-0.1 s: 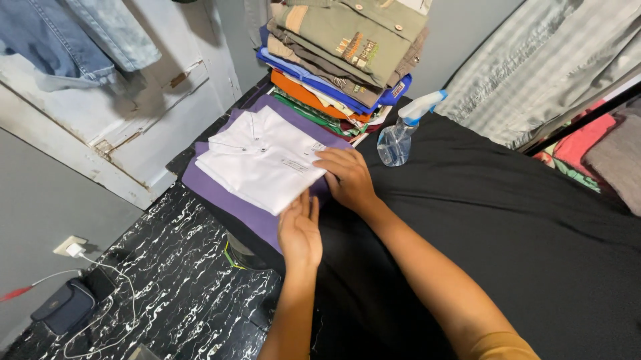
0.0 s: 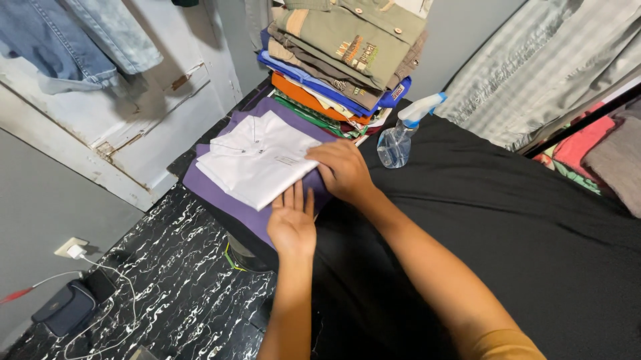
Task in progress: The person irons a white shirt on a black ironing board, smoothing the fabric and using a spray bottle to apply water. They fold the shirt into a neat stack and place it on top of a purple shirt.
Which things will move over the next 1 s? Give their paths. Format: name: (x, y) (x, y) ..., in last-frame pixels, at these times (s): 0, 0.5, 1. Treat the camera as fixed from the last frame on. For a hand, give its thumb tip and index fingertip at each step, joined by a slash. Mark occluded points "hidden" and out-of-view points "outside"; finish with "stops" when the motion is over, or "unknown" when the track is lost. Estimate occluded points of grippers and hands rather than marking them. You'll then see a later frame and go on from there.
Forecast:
folded white shirt: (257, 158) (260, 127) (316, 2)
left hand: (286, 201)/(281, 180) (261, 130)/(269, 112) (246, 54)/(266, 43)
right hand: (317, 159)/(305, 157) (337, 92)/(313, 94) outside

